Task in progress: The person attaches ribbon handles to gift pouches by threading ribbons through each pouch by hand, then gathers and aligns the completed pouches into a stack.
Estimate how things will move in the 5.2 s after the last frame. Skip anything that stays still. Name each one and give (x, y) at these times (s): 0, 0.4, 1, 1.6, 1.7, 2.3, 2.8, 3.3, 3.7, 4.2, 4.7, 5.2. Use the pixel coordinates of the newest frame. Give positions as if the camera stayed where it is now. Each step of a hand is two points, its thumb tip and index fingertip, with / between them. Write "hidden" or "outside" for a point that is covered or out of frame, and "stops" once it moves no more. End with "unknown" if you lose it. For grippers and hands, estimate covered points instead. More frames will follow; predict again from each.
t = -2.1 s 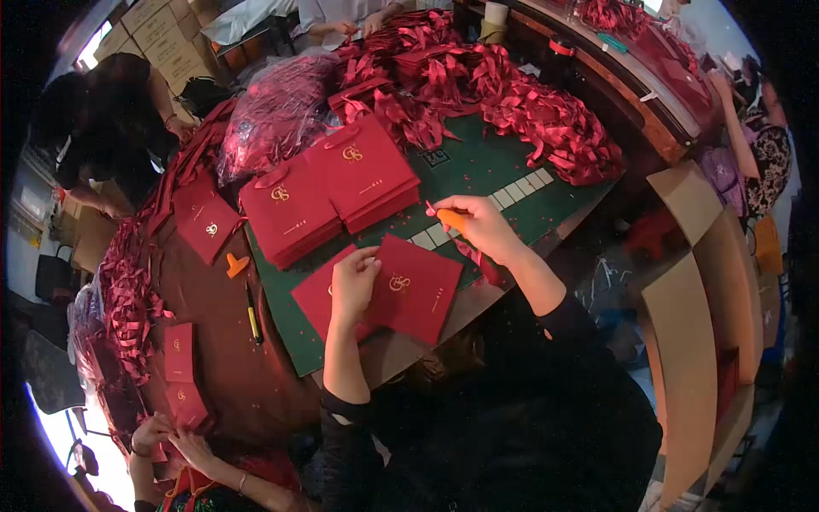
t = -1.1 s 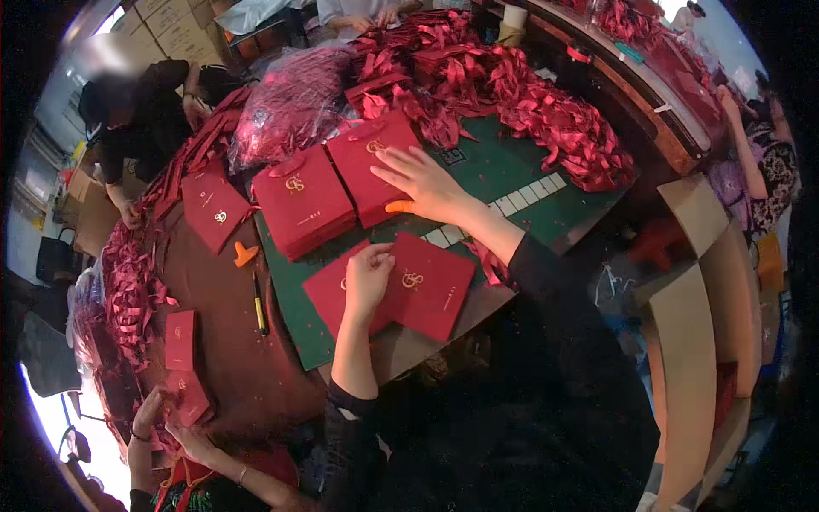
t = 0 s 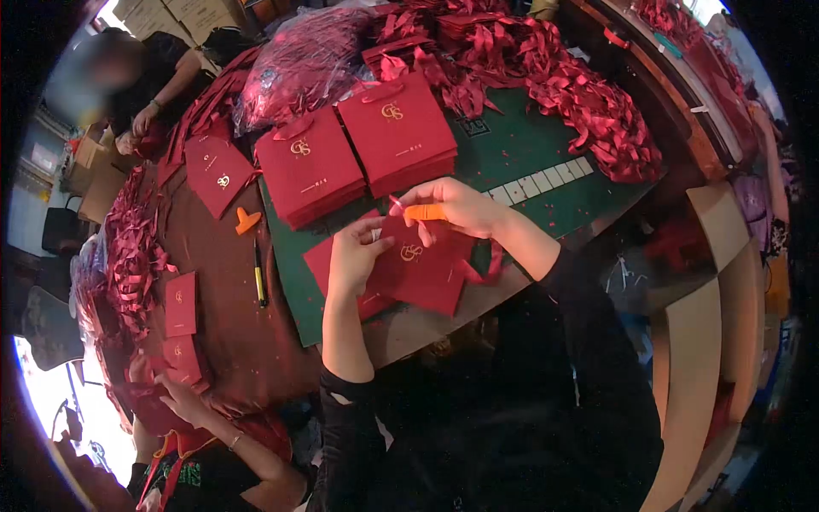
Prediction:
red satin ribbon: (481, 271) (472, 252) (483, 243) (469, 270) (468, 273) (455, 256) (430, 256) (438, 262) (428, 278) (417, 228) (420, 242) (424, 248)
left hand: (391, 239)/(387, 222) (388, 233)/(382, 218) (389, 232)/(383, 218) (393, 229)/(395, 218) (397, 230)/(403, 224) (388, 240)/(386, 239) (358, 246)/(343, 229) (412, 269)/(388, 246) (411, 268)/(383, 257) (386, 265)/(381, 262) (389, 297)/(390, 283) (389, 304)/(388, 289)
right hand: (413, 212)/(397, 214) (405, 217)/(407, 215) (401, 223)/(405, 224) (409, 228)/(407, 224) (411, 229)/(413, 227) (443, 239)/(441, 245) (434, 239)/(434, 248) (476, 286)/(474, 296) (505, 316)/(489, 316) (458, 239)/(447, 247) (449, 256)/(441, 252) (431, 288)/(429, 287)

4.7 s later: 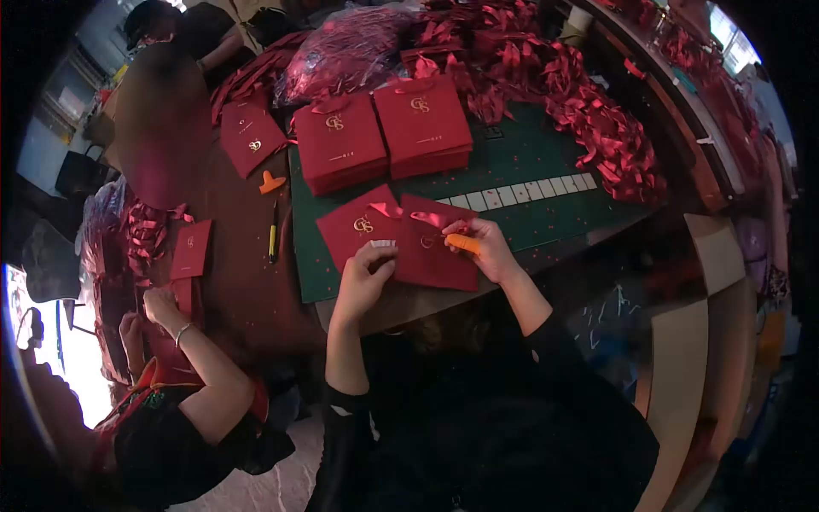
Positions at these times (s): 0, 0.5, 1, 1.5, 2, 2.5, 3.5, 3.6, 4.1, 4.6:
red gift pouch with gold logo: (430, 246) (430, 243) (432, 240) (431, 239) (443, 241) (446, 263) (474, 247) (484, 244) (504, 271) (470, 231)
red satin ribbon: (427, 219) (434, 222) (438, 221) (435, 223) (473, 242) (466, 268) (464, 258) (465, 270) (455, 238) (443, 200)
left hand: (392, 264)/(395, 252) (391, 272)/(392, 258) (392, 272)/(394, 258) (396, 273)/(397, 258) (418, 285)/(415, 276) (415, 310)/(411, 300) (396, 297)/(398, 292) (387, 299)/(388, 295) (368, 284)/(366, 281) (442, 240)/(426, 215)
right hand: (452, 235)/(446, 230) (431, 261)/(430, 260) (412, 263)/(414, 262) (407, 263)/(412, 261) (440, 295)/(446, 242) (463, 291)/(450, 262) (490, 277)/(478, 249) (501, 271)/(490, 244) (513, 259)/(513, 223) (588, 151)/(596, 154)

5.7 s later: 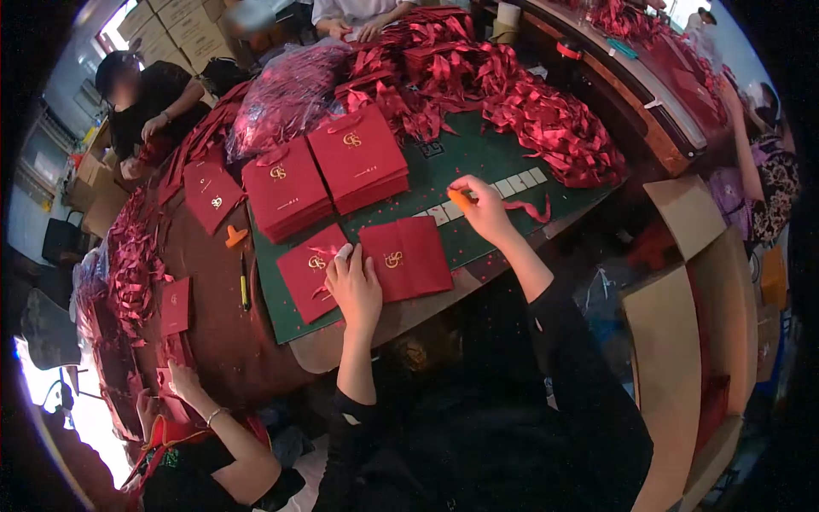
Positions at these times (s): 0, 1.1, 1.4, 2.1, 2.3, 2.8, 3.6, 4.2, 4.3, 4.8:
red gift pouch with gold logo: (406, 259) (409, 274) (410, 275) (425, 279) (439, 280) (422, 283) (422, 270) (415, 266) stops
red satin ribbon: (527, 209) (470, 220) (470, 221) (476, 220) (479, 220) (440, 234) (429, 293) (418, 270) (418, 270) (403, 268)
left hand: (367, 261)/(358, 246) (363, 251)/(361, 244) (366, 254)/(364, 244) (378, 265)/(374, 258) (389, 270)/(388, 262) (328, 290)/(322, 277) (401, 287)/(376, 263) (389, 310)/(383, 296) (388, 311)/(383, 298) (391, 312)/(387, 303)
right hand: (451, 195)/(453, 188) (382, 245)/(384, 241) (380, 250)/(383, 245) (386, 258)/(392, 250) (400, 263)/(407, 259) (391, 270)/(403, 266) (466, 322)/(463, 330) (425, 276)/(416, 276) (424, 280)/(416, 278) (414, 298)/(409, 292)

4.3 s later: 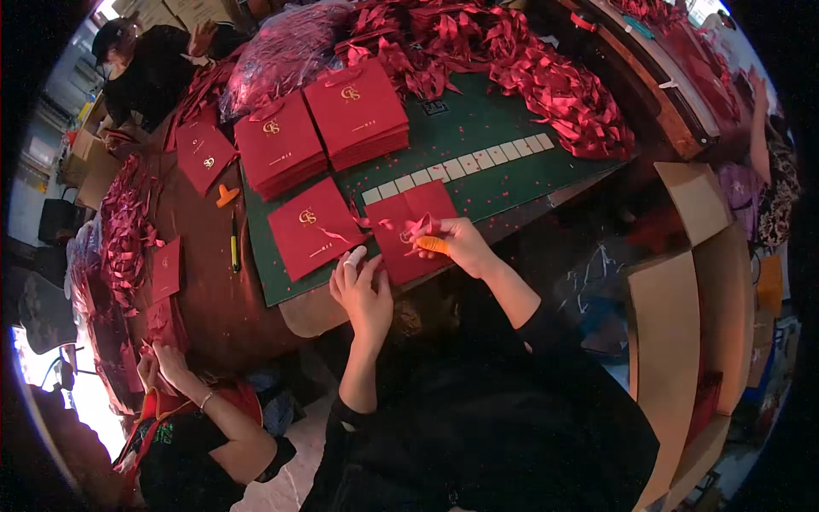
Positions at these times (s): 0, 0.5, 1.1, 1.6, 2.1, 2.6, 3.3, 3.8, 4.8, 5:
red gift pouch with gold logo: (412, 225) (412, 225) (414, 226) (411, 221) (416, 226) (418, 221) (403, 241) (373, 89) (355, 101) (355, 101)
red gift pouch with gold logo: (315, 228) (315, 228) (315, 228) (315, 228) (315, 228) (315, 228) (315, 228) (315, 228) (325, 225) (351, 237)
red satin ribbon: (337, 234) (337, 234) (337, 234) (337, 234) (337, 234) (337, 234) (350, 250) (356, 40) (341, 71) (341, 71)
red satin ribbon: (416, 229) (400, 227) (405, 232) (402, 233) (400, 234) (393, 234) (407, 236) hidden hidden hidden
left hand: (382, 273)/(377, 258) (386, 274)/(381, 264) (389, 274)/(385, 266) (387, 272)/(387, 265) (386, 275)/(386, 266) (386, 276)/(384, 265) (363, 290)/(360, 276) (321, 256)/(291, 235) (344, 263)/(331, 241) (369, 269)/(356, 253)
right hand: (421, 240)/(413, 238) (410, 259)/(405, 253) (409, 260)/(405, 256) (405, 258)/(404, 254) (401, 258)/(401, 252) (396, 264)/(400, 252) (446, 263)/(427, 248) (402, 67)/(410, 59) (433, 82)/(436, 83) (528, 125)/(532, 119)

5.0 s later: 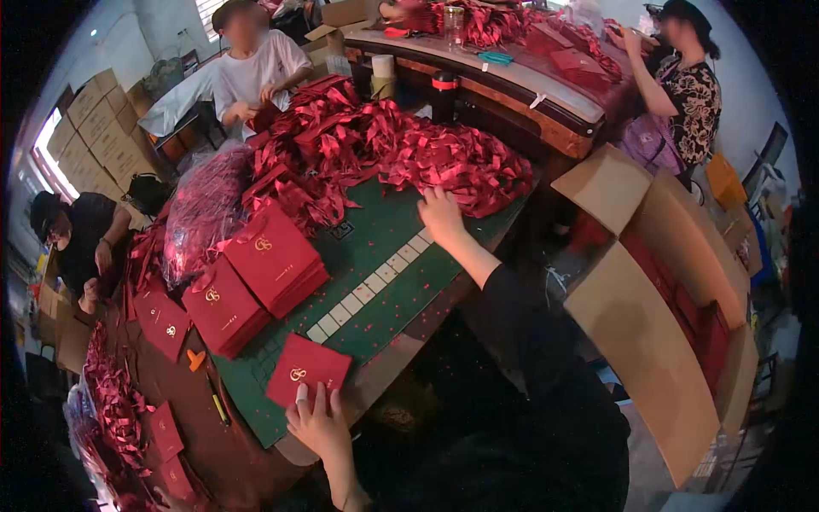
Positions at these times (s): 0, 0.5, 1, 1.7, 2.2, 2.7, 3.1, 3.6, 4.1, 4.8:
red gift pouch with gold logo: (310, 374) (332, 369) (342, 374) (350, 373) (355, 375) (355, 375) (358, 379) (358, 381) (344, 390) (341, 392)
red satin ribbon: hidden (384, 176) (363, 285) (379, 367) (386, 371) (386, 371) (378, 370) (374, 368) (356, 369) (355, 372)
left hand: (334, 395)/(318, 386) (331, 379)/(302, 367) (332, 393)/(296, 391) (307, 378)/(307, 368) (319, 379)/(315, 368) (317, 384)/(311, 369) (317, 388)/(312, 373) (310, 383)/(308, 380) (297, 392)/(297, 388) (296, 392)/(293, 390)
right hand: (425, 212)/(426, 206) (378, 189)/(371, 185) (374, 237)/(359, 221) (330, 350)/(324, 348) (329, 356)/(325, 357) (323, 360)/(322, 360) (322, 367)/(324, 366) (332, 373)/(327, 363) (330, 381)/(327, 370) (326, 384)/(328, 382)

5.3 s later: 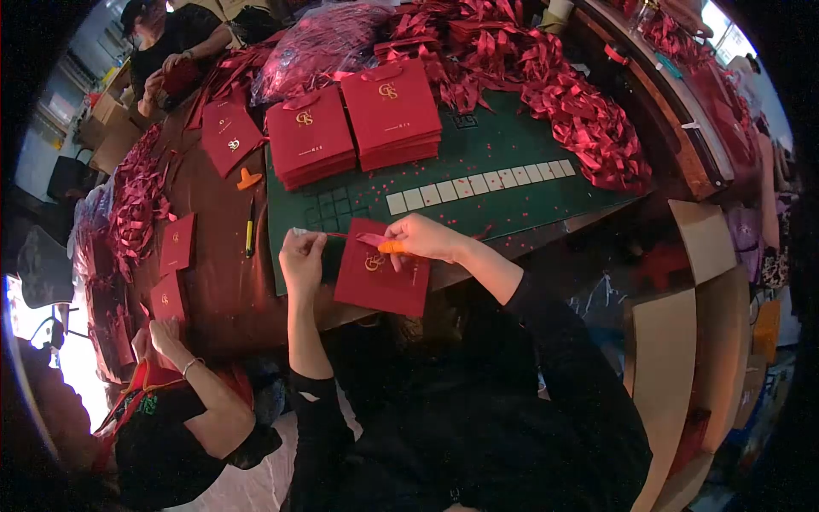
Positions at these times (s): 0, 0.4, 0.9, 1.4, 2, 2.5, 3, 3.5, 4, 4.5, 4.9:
red gift pouch with gold logo: (383, 270) (389, 272) (394, 263) (383, 265) (385, 266) (386, 268) (386, 265) (392, 261) (401, 262) stops
red satin ribbon: (374, 241) (368, 245) (394, 270) (375, 247) (377, 250) (378, 249) (382, 249) (386, 254) (371, 272) (375, 267) (362, 279)
left hand: (322, 237)/(320, 238) (352, 256)/(341, 225) (367, 259)/(347, 234) (334, 281)/(339, 266) (336, 286)/(341, 274) (341, 290)/(346, 278) (347, 293)/(350, 280) (361, 301)/(363, 287) (310, 300)/(307, 289) (344, 286)/(344, 266) (316, 297)/(325, 285)
right hand: (382, 249)/(385, 255) (378, 256)/(387, 261) (443, 318)/(432, 324) (394, 263)/(382, 262) (381, 276)/(373, 270) (380, 270)/(377, 268) (366, 290)/(366, 285) (373, 289)/(378, 283) (384, 319)/(389, 278) (404, 306)/(393, 292) (425, 299)/(410, 290)

